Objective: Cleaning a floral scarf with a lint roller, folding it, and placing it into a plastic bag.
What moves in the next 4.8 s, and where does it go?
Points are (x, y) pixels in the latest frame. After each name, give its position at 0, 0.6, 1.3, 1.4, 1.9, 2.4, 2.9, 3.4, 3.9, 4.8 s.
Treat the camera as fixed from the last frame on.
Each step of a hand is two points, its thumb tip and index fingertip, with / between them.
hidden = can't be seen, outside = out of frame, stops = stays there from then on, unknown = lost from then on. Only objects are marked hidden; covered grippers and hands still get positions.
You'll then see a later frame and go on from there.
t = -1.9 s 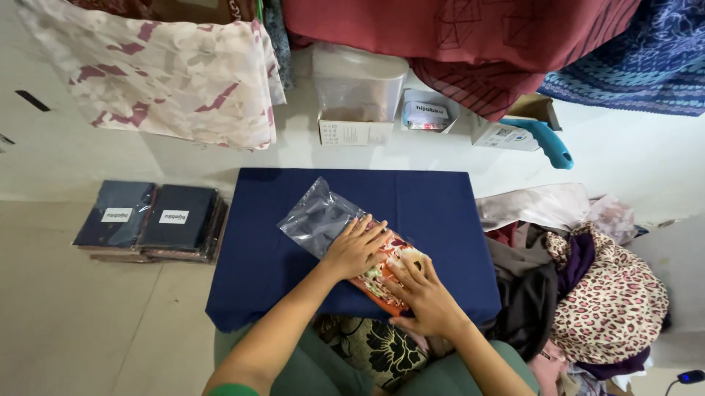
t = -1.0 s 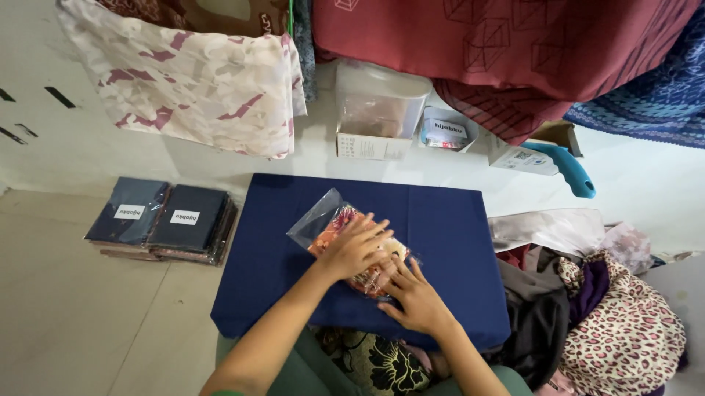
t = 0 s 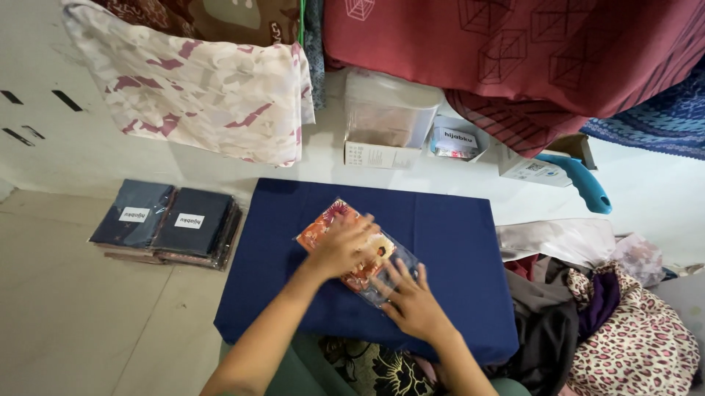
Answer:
orange floral scarf: (345, 245) (349, 264) (349, 265) (349, 264) (350, 268) (366, 263) stops
clear plastic bag: (358, 254) (363, 264) (368, 264) (369, 264) (370, 268) (383, 263) stops
white hijabku label card: (458, 137) (458, 137) (458, 137) (458, 137) (458, 137) (458, 137) (458, 137) (458, 137) (458, 137) (476, 204)
left hand: (371, 250)/(373, 225) (346, 258)/(336, 232) (352, 264)/(347, 235) (352, 264)/(348, 235) (325, 242)/(324, 233) (334, 298)/(334, 285) (366, 260)/(358, 234) (365, 264)/(356, 233) (317, 245)/(320, 228) (310, 242)/(321, 231)
right hand: (383, 306)/(374, 281) (384, 262)/(387, 246) (355, 268)/(375, 241) (357, 267)/(375, 240) (406, 239)/(406, 232) (437, 292)/(432, 291) (378, 258)/(392, 235) (374, 263)/(398, 240) (456, 169)/(457, 158) (468, 204)/(474, 205)

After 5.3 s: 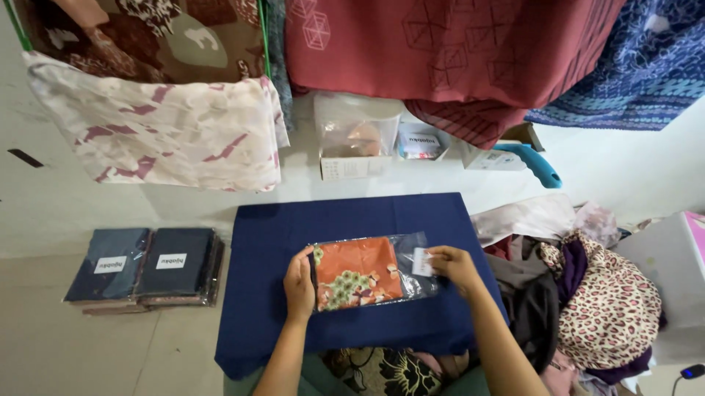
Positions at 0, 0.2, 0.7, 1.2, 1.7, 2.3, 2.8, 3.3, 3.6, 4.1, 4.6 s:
orange floral scarf: (356, 273) (356, 272) (357, 270) (355, 270) (354, 271) (352, 272) (354, 272) (354, 273) (354, 273) (352, 273) (378, 232)
clear plastic bag: (373, 271) (372, 271) (365, 269) (361, 270) (357, 271) (356, 272) (358, 272) (368, 271) (371, 271) (369, 271) (386, 228)
white hijabku label card: (422, 262) (405, 261) (388, 265) (373, 268) (365, 269) (362, 272) (359, 274) (357, 274) (356, 274) (353, 275) (374, 238)
left hand: (302, 258)/(311, 248) (304, 257)/(314, 250) (392, 276)/(388, 252) (389, 275)/(382, 242) (370, 286)/(358, 251) (369, 287)/(359, 250) (370, 287)/(360, 251) (367, 288)/(358, 253) (367, 288)/(357, 252) (389, 244)/(386, 235) (380, 206)/(379, 199)
right hand: (429, 262)/(427, 251) (414, 261)/(413, 252) (396, 266)/(396, 253) (388, 266)/(381, 255) (381, 268)/(376, 261) (372, 265)/(376, 260) (376, 271)/(378, 272) (414, 257)/(404, 254) (422, 279)/(428, 264) (424, 276)/(428, 264) (416, 230)/(420, 225)

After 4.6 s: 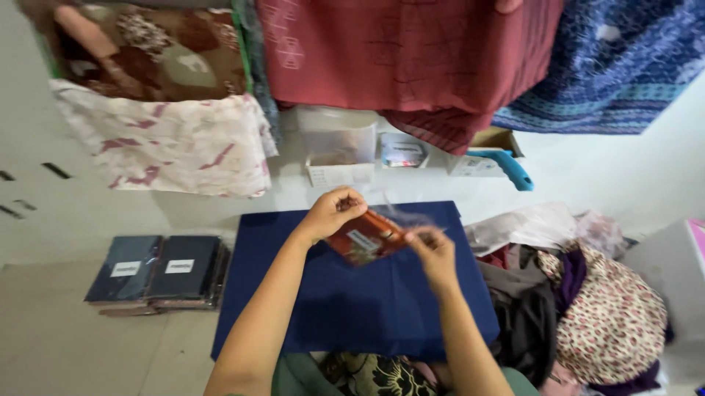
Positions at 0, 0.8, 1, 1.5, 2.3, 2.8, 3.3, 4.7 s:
orange floral scarf: (365, 235) (355, 247) (357, 261) stops
clear plastic bag: (372, 231) (357, 255) (360, 279) (362, 261) stops
left hand: (365, 210)/(365, 203) (332, 277)/(327, 275) (334, 310)/(334, 303) (337, 291)/(333, 291) (355, 273)/(352, 256) (364, 271)/(356, 242) (358, 264)/(353, 238) (359, 265)/(353, 239)
right hand: (402, 234)/(406, 229) (393, 275)/(394, 270) (395, 304)/(391, 301) (394, 284)/(394, 287) (394, 275)/(397, 277) (397, 268)/(393, 250) (362, 256)/(363, 235) unknown

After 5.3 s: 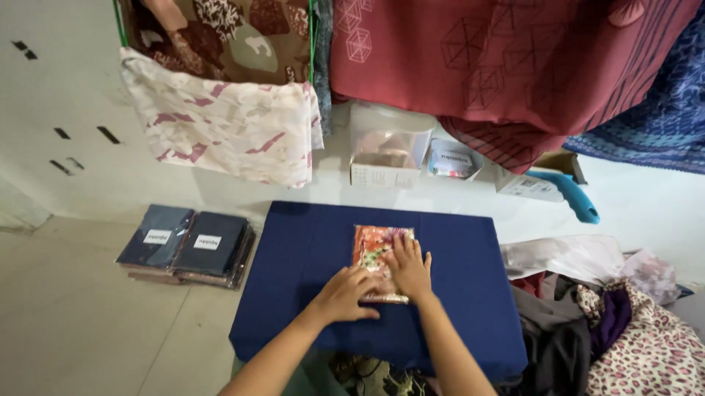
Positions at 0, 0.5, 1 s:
orange floral scarf: (383, 264) (383, 253) (377, 295)
clear plastic bag: (383, 264) (383, 253) (377, 295)
left hand: (378, 316)/(377, 288) (375, 276)/(371, 273) (355, 269)/(349, 255)
right hand: (391, 255)/(395, 232) (406, 282)/(406, 273) (389, 254)/(390, 251)

